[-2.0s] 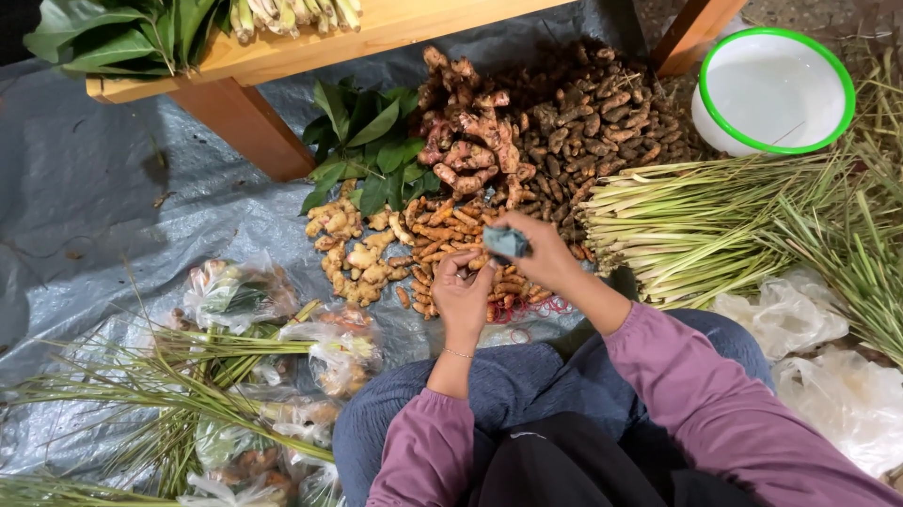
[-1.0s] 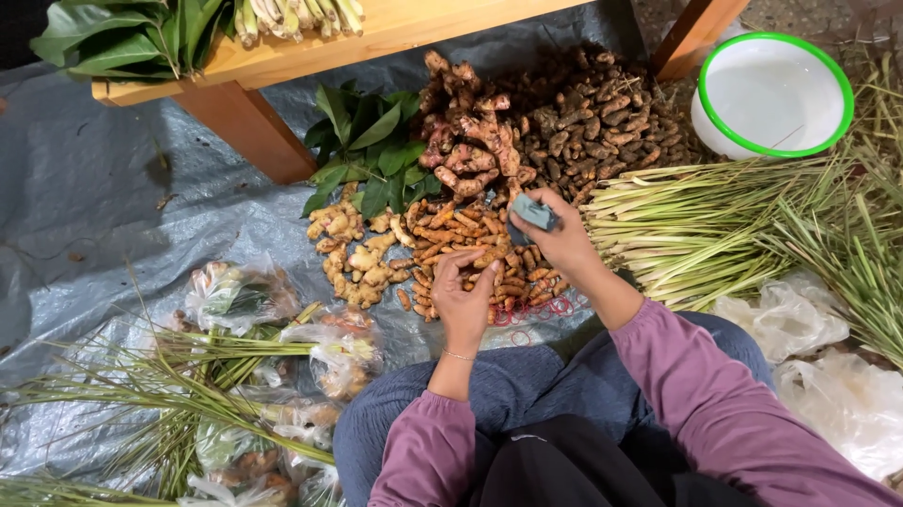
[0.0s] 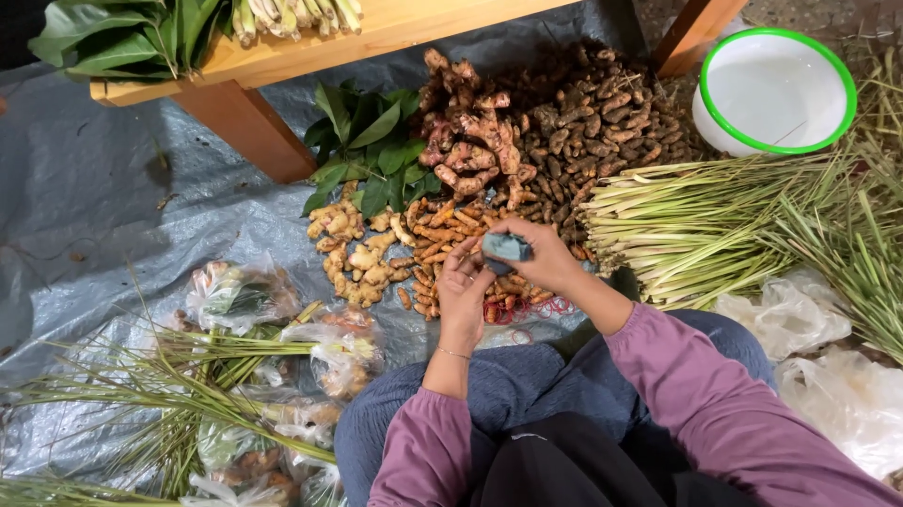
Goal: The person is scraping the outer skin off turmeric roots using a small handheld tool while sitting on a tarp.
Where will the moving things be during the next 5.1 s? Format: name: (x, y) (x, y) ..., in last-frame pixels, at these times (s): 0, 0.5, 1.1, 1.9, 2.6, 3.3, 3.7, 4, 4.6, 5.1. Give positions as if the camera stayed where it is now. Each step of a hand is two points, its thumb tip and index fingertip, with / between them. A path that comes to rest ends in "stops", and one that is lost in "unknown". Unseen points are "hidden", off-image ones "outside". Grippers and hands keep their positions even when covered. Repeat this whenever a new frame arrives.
grey-blue scraping pad: (504, 249) (536, 215) (538, 217) (528, 232) (521, 241) (535, 228) (532, 227) (509, 256) (505, 257) (520, 244)
orange turmeric root: (477, 255) (508, 253) (509, 257) (495, 258) (486, 257) (497, 242) (499, 244) (474, 236) (464, 248) (469, 250)
left hand: (498, 263)/(476, 238) (513, 271)/(497, 247) (501, 268)/(501, 254) (508, 268)/(493, 251) (502, 262)/(491, 249) (496, 263)/(487, 240) (500, 264)/(485, 236) (486, 263)/(469, 234) (472, 257)/(462, 242) (473, 260)/(464, 245)
right hand: (490, 253)/(485, 237) (509, 198)/(508, 202) (508, 199)/(508, 209) (494, 230)/(499, 225) (495, 236)/(499, 230) (507, 217)/(503, 214) (501, 219)/(497, 214) (483, 253)/(470, 247) (479, 250)/(470, 233) (492, 227)/(477, 217)

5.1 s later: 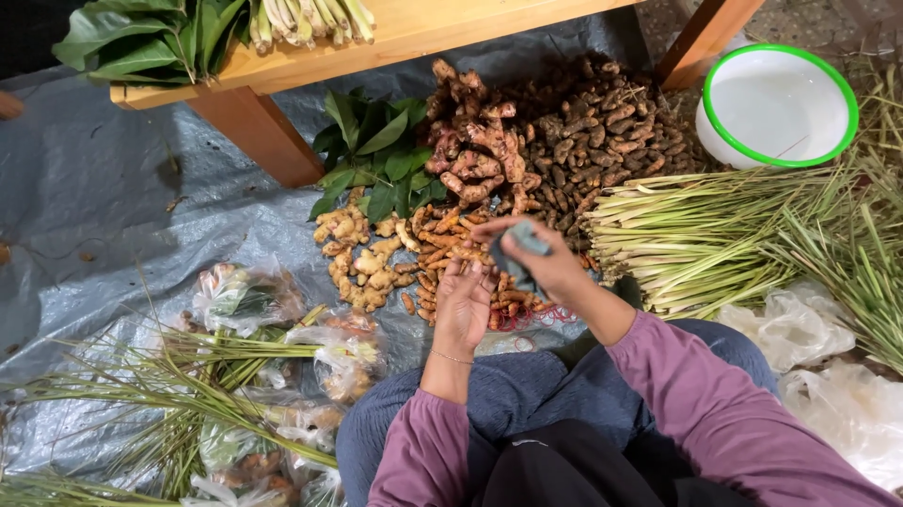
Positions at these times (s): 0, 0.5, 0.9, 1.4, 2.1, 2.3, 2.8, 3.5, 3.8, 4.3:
grey-blue scraping pad: (522, 248) (511, 257) (526, 236) (526, 254) (485, 51) (419, 15) (442, 63) (540, 257) (515, 254) (538, 263)
orange turmeric root: (471, 253) (477, 263) (506, 261) (492, 258) (443, 15) (389, 2) outside hidden hidden hidden
orange turmeric root: hidden hidden hidden hidden hidden hidden hidden (516, 251) (504, 246) (511, 269)
left hand: (475, 264)/(466, 249) (506, 268)/(505, 248) (516, 280)/(504, 254) (498, 267)/(483, 252) (485, 249)/(479, 241) (480, 255)/(478, 244) (474, 253)/(471, 240) (486, 267)/(479, 253) (491, 272)/(484, 261) (501, 268)/(503, 243)
right hand: (494, 231)/(480, 220) (483, 251)/(473, 235) (503, 224)/(494, 212) (502, 254)/(501, 247) (455, 34)/(467, 20) (419, 12)/outside (440, 54)/(425, 35) (529, 258)/(529, 243) (508, 262)/(511, 243) (520, 262)/(515, 243)

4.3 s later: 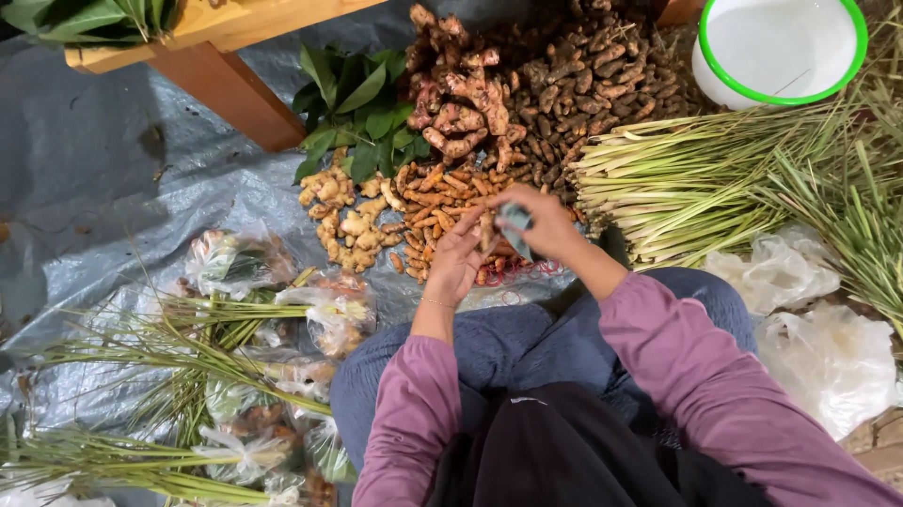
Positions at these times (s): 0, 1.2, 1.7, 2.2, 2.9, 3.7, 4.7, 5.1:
grey-blue scraping pad: (514, 223) (485, 209) (480, 225) (472, 211) (480, 213) (468, 217) (479, 216) (483, 202)
orange turmeric root: (487, 230) (475, 227) (470, 224) (461, 223) (465, 223) (455, 230) (464, 228) (473, 221)
left hand: (479, 229)/(481, 204) (485, 232)/(480, 206) (466, 234)/(474, 220) (464, 231)/(471, 216) (480, 231)/(484, 217) (471, 229)/(457, 218) (462, 225)/(465, 205) (472, 226)/(477, 208)
right hand: (495, 222)/(489, 203) (473, 198)/(469, 185) (469, 210)/(460, 201) (458, 215)/(455, 185) (463, 208)/(462, 187) (455, 259)/(451, 193) (464, 231)/(462, 209) (470, 207)/(471, 189)

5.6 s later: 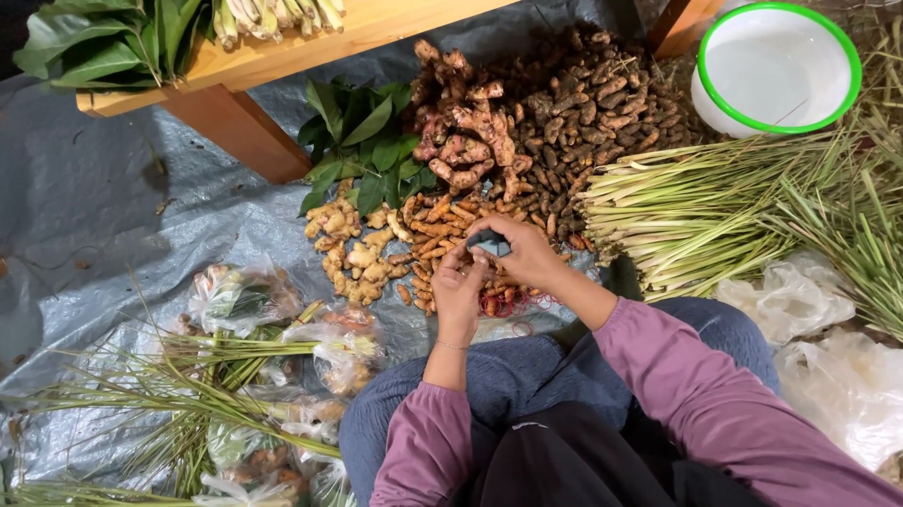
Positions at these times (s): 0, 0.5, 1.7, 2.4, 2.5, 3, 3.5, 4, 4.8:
grey-blue scraping pad: (490, 244) (492, 240) (500, 226) (493, 238) (496, 234) (494, 236) (494, 238) (502, 227) (502, 232)
right hand: (472, 252)/(472, 235) (474, 243)/(476, 236) (485, 227)/(487, 223) (476, 249)/(482, 232) (478, 235)/(484, 226) (477, 241)/(481, 232) (479, 244)/(484, 235) (488, 230)/(489, 227) (480, 234)/(482, 229)

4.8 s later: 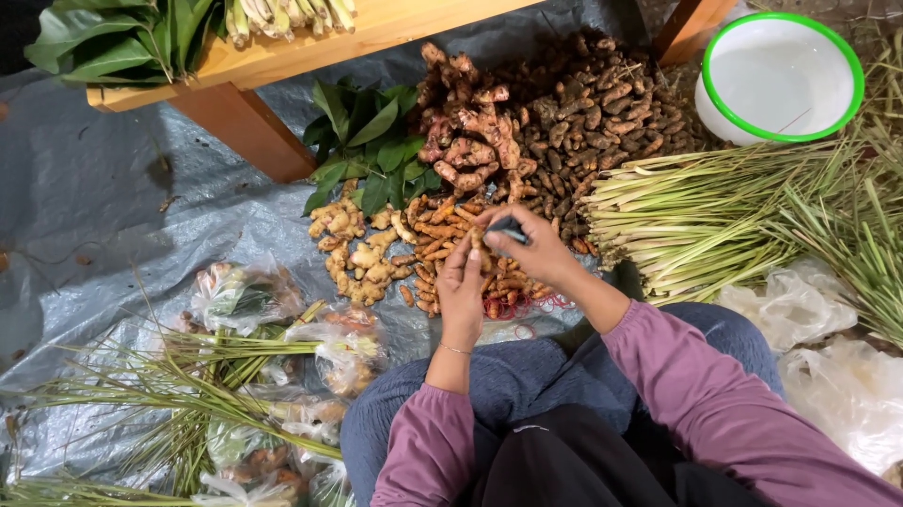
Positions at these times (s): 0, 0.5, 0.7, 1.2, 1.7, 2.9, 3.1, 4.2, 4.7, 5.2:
left hand: (475, 253)/(473, 234) (484, 254)/(490, 240) (475, 253)/(480, 239) (495, 261)/(487, 244) (503, 258)/(486, 242) (494, 257)/(481, 239) (489, 258)/(469, 238) (466, 252)/(459, 232) (484, 254)/(472, 228) (498, 264)/(490, 242)
right hand: (486, 233)/(488, 228) (498, 217)/(501, 210) (481, 246)/(478, 233) (494, 219)/(483, 220) (499, 220)/(491, 219) (498, 220)/(491, 215) (489, 237)/(487, 227) (482, 235)/(480, 219) (496, 222)/(482, 211) (493, 228)/(483, 222)

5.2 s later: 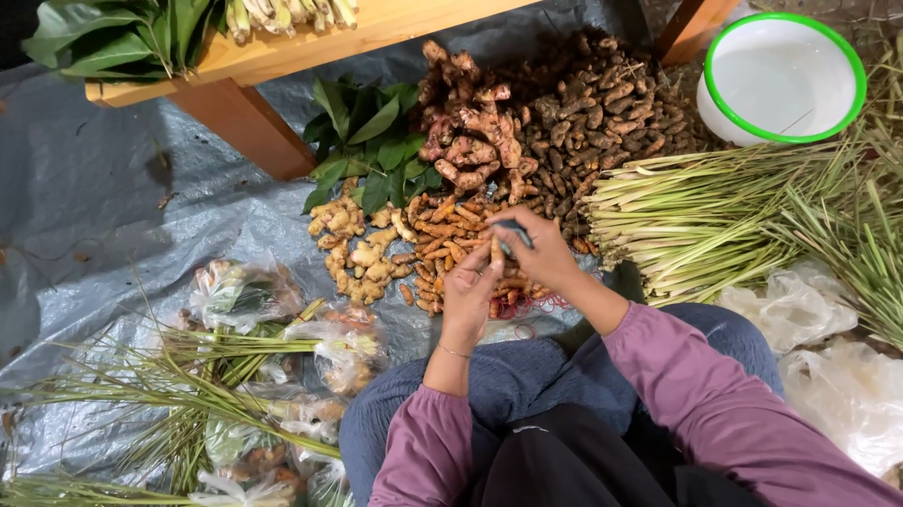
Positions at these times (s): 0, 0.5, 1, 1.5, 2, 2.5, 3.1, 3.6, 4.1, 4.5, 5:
grey-blue scraping pad: (512, 235) (509, 241) (506, 237) (527, 222) (515, 228) (505, 238) (502, 247) (524, 227) (522, 223) stops
left hand: (501, 263)/(493, 241) (506, 260)/(493, 232) (486, 255)/(491, 236) (489, 253)/(503, 237) (477, 251)/(495, 236) (479, 252)/(497, 241) (474, 252)/(489, 235) (483, 252)/(492, 232) (499, 259)/(491, 231) stops
right hand: (497, 227)/(486, 221) (493, 231)/(483, 228) (483, 246)/(478, 220) (506, 207)/(495, 204) (496, 226)/(490, 209) (488, 239)/(478, 226) (481, 251)/(480, 241) (505, 220)/(502, 213) (503, 213)/(497, 207) (500, 219)/(498, 205) (500, 227)/(500, 216)

